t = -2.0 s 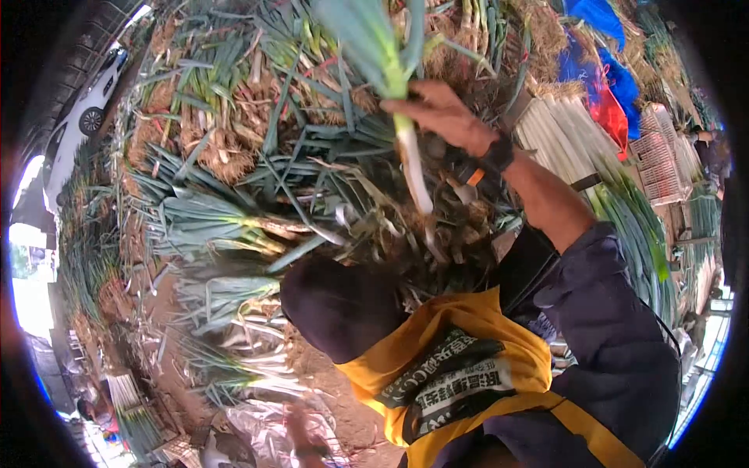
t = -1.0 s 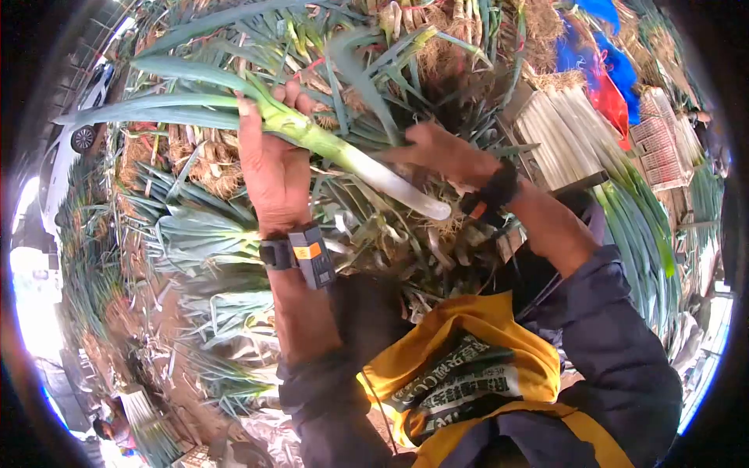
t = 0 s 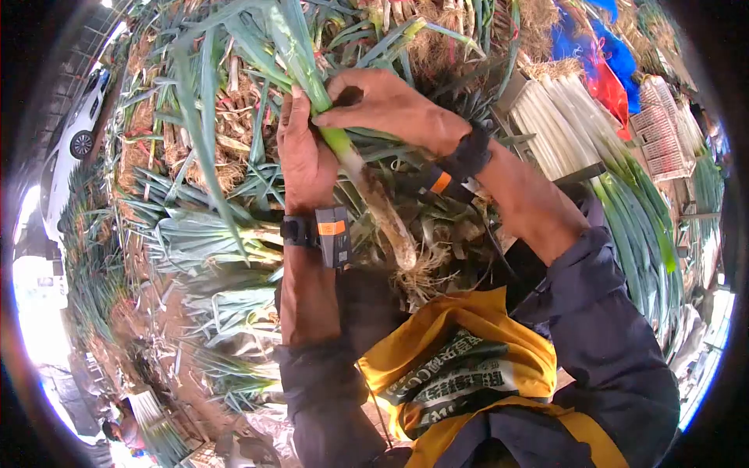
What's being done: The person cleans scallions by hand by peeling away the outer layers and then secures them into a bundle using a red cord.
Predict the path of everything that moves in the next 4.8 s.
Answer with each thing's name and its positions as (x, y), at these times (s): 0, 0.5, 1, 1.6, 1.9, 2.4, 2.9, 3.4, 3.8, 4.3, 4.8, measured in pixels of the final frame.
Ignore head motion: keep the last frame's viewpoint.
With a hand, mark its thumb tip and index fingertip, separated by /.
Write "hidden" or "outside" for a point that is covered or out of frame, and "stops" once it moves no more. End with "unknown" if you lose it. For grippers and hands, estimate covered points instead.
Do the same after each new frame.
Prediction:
thick scallion with white stalk: (331, 131) (315, 141) (252, 149) (266, 133) (263, 137) (285, 134) (293, 133) (260, 152) (271, 158) (255, 147) (254, 150)
left hand: (296, 91)/(313, 78) (285, 97)/(301, 91) (221, 123)/(222, 110) (229, 116)/(232, 103) (226, 121)/(230, 111) (255, 109)/(242, 102) (269, 100)/(264, 93) (215, 120)/(217, 117) (229, 113)/(227, 113) (210, 125)/(225, 117) (212, 128)/(231, 123)
right hand: (327, 122)/(334, 109) (313, 151)/(317, 135) (413, 200)/(417, 188) (319, 168)/(321, 151) (316, 165)/(322, 153) (339, 174)/(335, 163) (356, 187)/(347, 170) (366, 185)/(374, 186) (405, 238)/(406, 226) (388, 237)/(404, 219) (416, 239)/(410, 228)

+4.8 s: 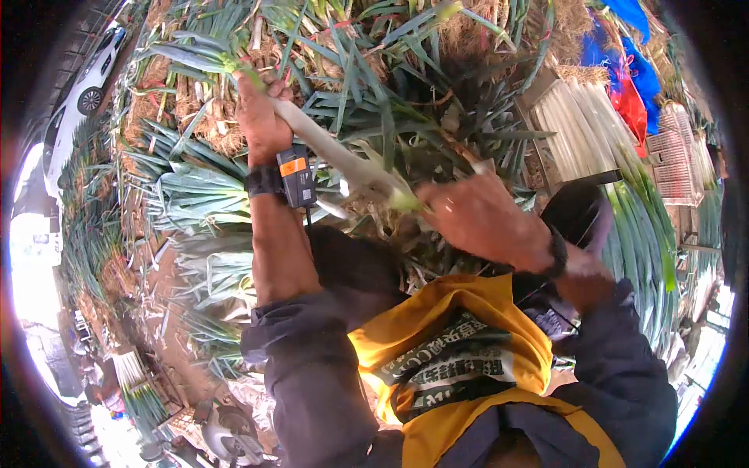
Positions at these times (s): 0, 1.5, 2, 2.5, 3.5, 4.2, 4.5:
thick scallion with white stalk: (275, 103) (259, 92) (260, 79) (252, 83) (330, 37) hidden (681, 174)
left hand: (234, 76)/(254, 74) (220, 75)/(239, 62) (218, 60)/(246, 30) (208, 67)/(235, 42) (276, 50)/(298, 44) (492, 102)/(490, 101) (498, 109)/(498, 111)
right hand: (439, 210)/(434, 199) (484, 224)/(476, 210) (397, 178)/(387, 156) (457, 210)/(459, 198) (434, 42)/(423, 39) unknown

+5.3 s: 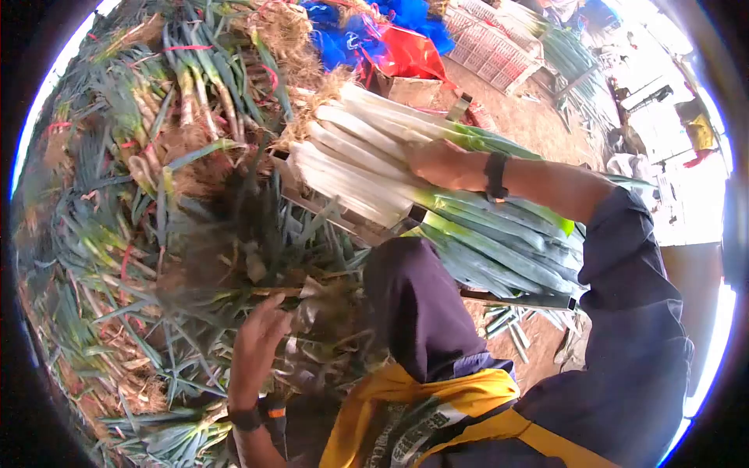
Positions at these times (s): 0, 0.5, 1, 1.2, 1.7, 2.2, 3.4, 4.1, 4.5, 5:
thick scallion with white stalk: (451, 154) (421, 169) stops
slender scallion with white stalk: hidden hidden (230, 301) (241, 305) (193, 343) (175, 395) (159, 384) (169, 381) (184, 403) (149, 405)
left hand: (283, 320)/(280, 299) (151, 364)/(150, 345) (139, 402)/(135, 386) (137, 404)/(134, 388) (148, 381)/(154, 370) (139, 405)/(140, 380) (132, 401)/(119, 385) (138, 392)/(137, 371) (139, 398)/(129, 383) (123, 423)/(112, 412)
right hand: (423, 165)/(416, 155) (346, 237)/(331, 215) (252, 300)/(257, 287) (260, 312)/(262, 298) (211, 374)/(205, 348) (188, 419)/(178, 402) (201, 402)/(177, 389) (170, 417)/(159, 396) (191, 434)/(180, 418) (297, 359)/(294, 350)

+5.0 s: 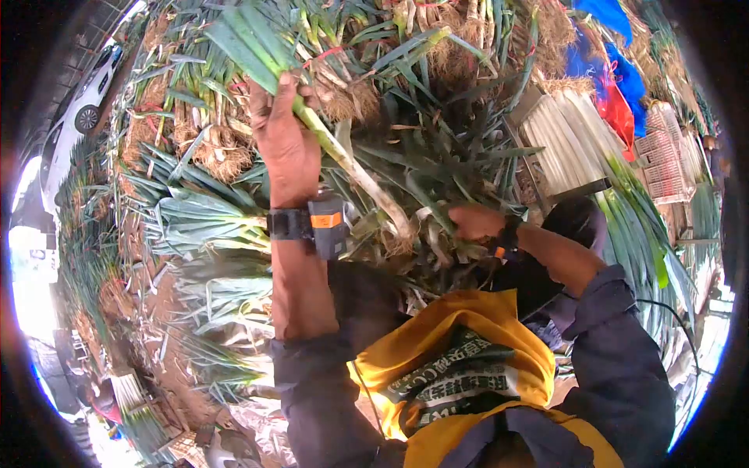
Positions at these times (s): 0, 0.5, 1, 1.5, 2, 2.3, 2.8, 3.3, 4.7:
slender scallion with white stalk: (304, 113) (331, 108) (313, 104) (263, 122) (277, 116) (254, 131) (265, 127) (255, 135) (322, 98)
left hand: (288, 77)/(283, 63) (300, 74)/(298, 58) (271, 74)/(284, 67) (206, 100)/(232, 70) (219, 92)/(266, 48) (189, 113)/(224, 66) (207, 102)/(243, 69) (205, 115)/(224, 106) (286, 79)/(304, 65)
right hand: (442, 219)/(445, 211) (358, 134)/(357, 116) (369, 166)/(369, 156) (431, 234)/(427, 221) (355, 135)/(345, 125) (412, 164)/(405, 176) (439, 220)/(437, 207) (415, 229)/(409, 217) (346, 118)/(356, 112)

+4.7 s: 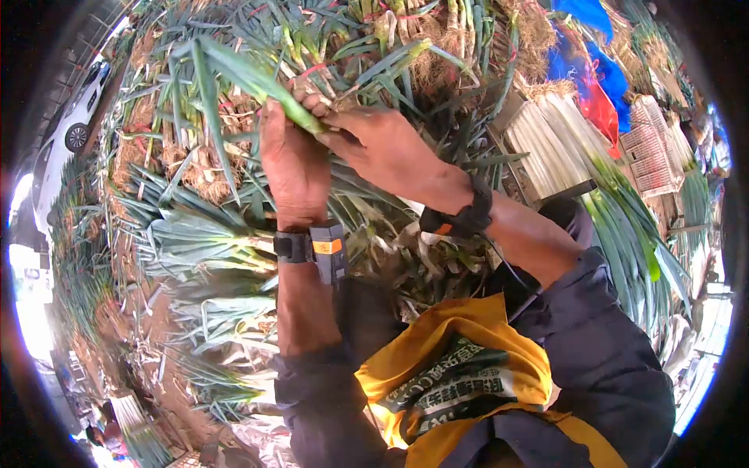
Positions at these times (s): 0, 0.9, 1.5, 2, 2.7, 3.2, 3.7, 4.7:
slender scallion with white stalk: (307, 121) (306, 122) (292, 128) (303, 122) (322, 135) (252, 151) (175, 320) hidden
left hand: (270, 105)/(288, 89) (268, 103)/(275, 95) (255, 104)/(249, 101) (268, 101)/(263, 94) (317, 136)/(292, 109) (198, 177)/(194, 158) (158, 315)/(153, 315) (290, 294)/(284, 285)
right hand: (331, 142)/(340, 134) (389, 122)/(377, 98) (385, 134)/(380, 116) (334, 154)/(333, 139) (334, 143)/(328, 127) (369, 219)/(354, 209) (414, 220)/(408, 203) (334, 118)/(334, 106)

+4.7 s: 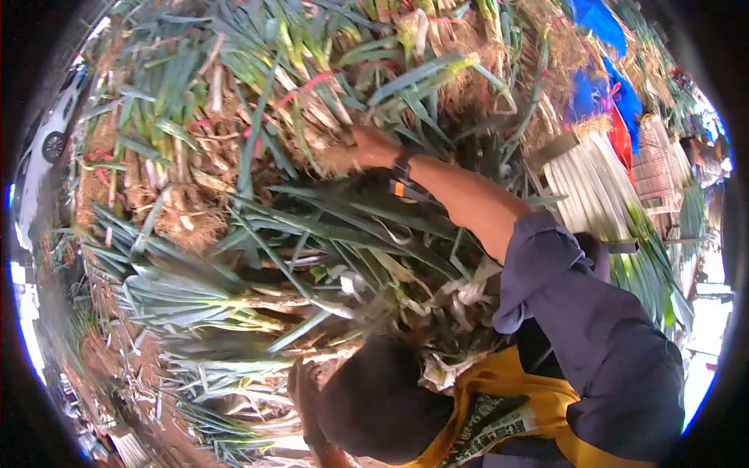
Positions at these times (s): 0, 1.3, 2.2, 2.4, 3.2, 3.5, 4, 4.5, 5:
long-bladed knife: hidden (607, 312) (550, 319) (549, 322) (572, 325) (583, 342) (695, 193) (393, 121) (394, 129)
left hand: (310, 368)/(300, 356) (311, 310)/(307, 294) (333, 305)/(328, 299) (335, 311)/(329, 305) (298, 322)/(298, 316) (310, 323)/(311, 314) (295, 325)/(300, 319) (316, 298)/(318, 295) (326, 286)/(327, 282)
right hand: (349, 147)/(347, 130) (602, 193)/(588, 189) (537, 324)/(548, 323) (534, 330)/(547, 330) (565, 361)/(568, 363) (612, 367)/(600, 361) (622, 242)/(603, 225) (401, 165)/(409, 156) (407, 184)/(415, 173)

